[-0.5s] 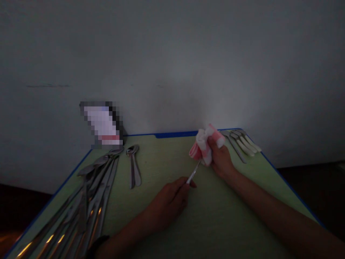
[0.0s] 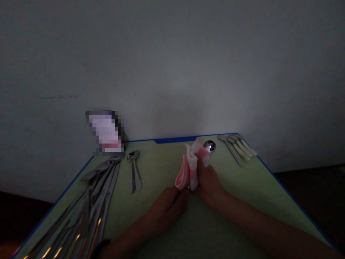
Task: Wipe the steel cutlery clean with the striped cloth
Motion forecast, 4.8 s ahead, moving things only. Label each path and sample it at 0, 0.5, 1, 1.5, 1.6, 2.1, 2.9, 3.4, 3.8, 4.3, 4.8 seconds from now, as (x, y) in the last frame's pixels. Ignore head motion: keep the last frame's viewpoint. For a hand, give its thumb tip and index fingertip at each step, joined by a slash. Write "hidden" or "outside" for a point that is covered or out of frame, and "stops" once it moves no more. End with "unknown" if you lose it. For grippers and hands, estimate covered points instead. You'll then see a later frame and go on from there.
pink and white striped cloth: (190, 166) (208, 141) (201, 146) (208, 155) (206, 156) (210, 206) (216, 197) (220, 190) (214, 204) (227, 193) (242, 177)
long steel spoon: (193, 175) (202, 170) (202, 174) (203, 169) (207, 162) (208, 188) (209, 183) (217, 177) (213, 183) (216, 181) (216, 174)
left hand: (189, 192)/(189, 204) (192, 196)/(185, 213) (193, 202)/(193, 216) (191, 198)/(190, 216) (185, 190)/(187, 203) (185, 191)/(190, 197) (185, 191)/(183, 198) (192, 198)/(194, 186) (192, 204)/(192, 204) (189, 191)/(189, 193) (190, 197)/(189, 176)
right hand: (196, 157)/(192, 166) (214, 136)/(208, 138) (206, 142)/(204, 128) (207, 147)/(199, 148) (202, 150)/(195, 152) (196, 201)/(206, 201) (200, 193)/(207, 194) (208, 189)/(210, 185) (194, 199)/(202, 195) (209, 188)/(217, 187) (224, 170)/(234, 176)

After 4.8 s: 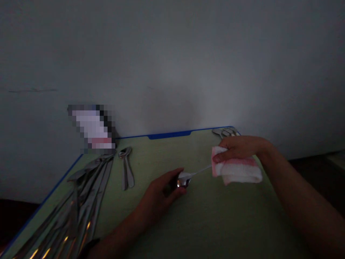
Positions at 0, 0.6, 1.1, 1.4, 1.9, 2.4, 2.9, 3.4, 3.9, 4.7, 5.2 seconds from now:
pink and white striped cloth: (236, 168) (205, 170) (178, 204) (197, 189) (199, 207) (223, 186) (233, 177) (199, 164) stops
long steel spoon: (210, 167) (200, 174) (197, 175) (198, 179) (198, 185) (203, 173) (205, 169) (195, 148) (218, 136) (220, 150) (223, 147)
left hand: (184, 191)/(183, 170) (176, 184)/(179, 201) (179, 195)/(183, 195) (176, 186)/(178, 200) (178, 185)/(175, 205) (175, 187)/(179, 189) (171, 187)/(177, 181) (164, 151)/(162, 164) (205, 136)/(202, 128) (214, 137)/(208, 129) (219, 137)/(210, 127)
right hand: (217, 162)/(227, 168) (195, 164)/(202, 167) (178, 197)/(176, 183) (189, 184)/(199, 184) (181, 192)/(185, 191) (201, 179)/(210, 181) (215, 168)/(222, 173) (217, 142)/(206, 133) (231, 146)/(222, 140) (240, 152)/(235, 151) (235, 155)/(229, 146)

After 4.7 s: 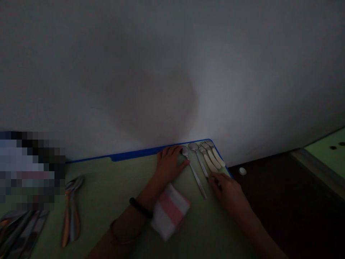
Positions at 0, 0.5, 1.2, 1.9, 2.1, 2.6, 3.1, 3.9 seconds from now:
small steel spoon: (67, 211) (67, 211) (67, 211) (75, 214) (71, 211) (57, 217) (70, 226) (70, 226)
left hand: (188, 160)/(183, 148) (194, 159)/(186, 146) (168, 173)/(168, 160) (72, 213)/(64, 217) (72, 220)/(70, 213) (48, 221)/(56, 207) outside (4, 246)/(6, 229)
right hand: (212, 180)/(209, 177) (208, 182)/(204, 170) (196, 187)/(191, 174) (122, 197)/(122, 189) (123, 196)/(122, 191) stops

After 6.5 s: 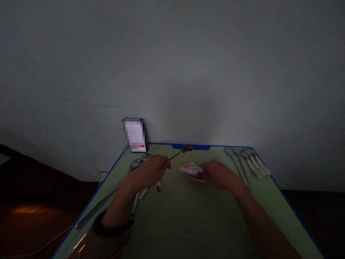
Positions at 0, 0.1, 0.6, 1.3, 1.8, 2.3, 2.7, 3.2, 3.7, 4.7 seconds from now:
pink and white striped cloth: (193, 171) (204, 162) (205, 158) (216, 131) (200, 170) (213, 149) (209, 146) (221, 187) (235, 151) (225, 174)
long steel spoon: (166, 163) (165, 160) (161, 153) (175, 162) (179, 179) (185, 165) (195, 168) (193, 187) (206, 174) (187, 179)
left hand: (169, 165)/(170, 171) (169, 161)/(171, 168) (166, 155)/(167, 162) (178, 162)/(179, 174) (181, 181)/(179, 188) (186, 171)/(186, 179) (198, 171)/(198, 178) (193, 191)/(185, 205) (207, 175)/(207, 193) (163, 149)/(178, 170)
right hand: (201, 175)/(201, 176) (207, 162)/(213, 170) (212, 152)/(214, 159) (220, 149)/(217, 141) (200, 166)/(202, 159) (212, 149)/(210, 148) (211, 145)/(204, 143) (226, 184)/(209, 177) (229, 149)/(215, 156) (228, 172)/(212, 162)

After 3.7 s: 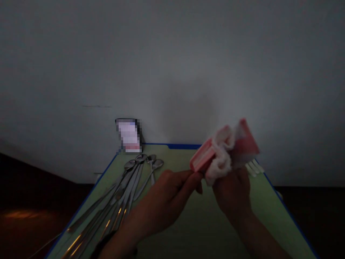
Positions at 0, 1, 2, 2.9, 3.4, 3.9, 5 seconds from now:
pink and white striped cloth: (224, 152) (215, 173) (235, 156) (205, 154) (205, 161) hidden (206, 163)
long steel spoon: (197, 175) (177, 181) (191, 183) (188, 176) (201, 178) (204, 177) (194, 183)
left hand: (198, 176)/(199, 194) (152, 151)/(168, 172) (186, 193)/(181, 205) (188, 181)/(181, 192) (203, 178)/(202, 192) (206, 176)/(204, 190) (193, 189)/(197, 192)
right hand: (220, 150)/(207, 156) (219, 172)/(203, 163) (234, 154)/(228, 146) (213, 149)/(208, 146) (209, 160)/(204, 164) unknown

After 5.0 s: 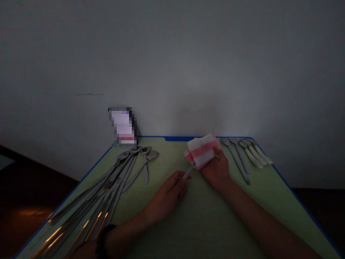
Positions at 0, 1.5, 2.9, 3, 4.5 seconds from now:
pink and white striped cloth: (202, 150) (196, 154) (194, 156) (194, 156) (196, 153)
long steel spoon: (188, 172) (189, 175) (190, 176) (190, 176) (193, 178)
left hand: (187, 178)/(191, 182) (189, 181)/(192, 183) (190, 186)/(195, 188) (190, 185)/(194, 188) (192, 190)/(197, 188)
right hand: (214, 145)/(207, 140) (202, 144)/(195, 146) (196, 152)/(195, 145) (197, 150)/(195, 144) (204, 143)/(196, 142)

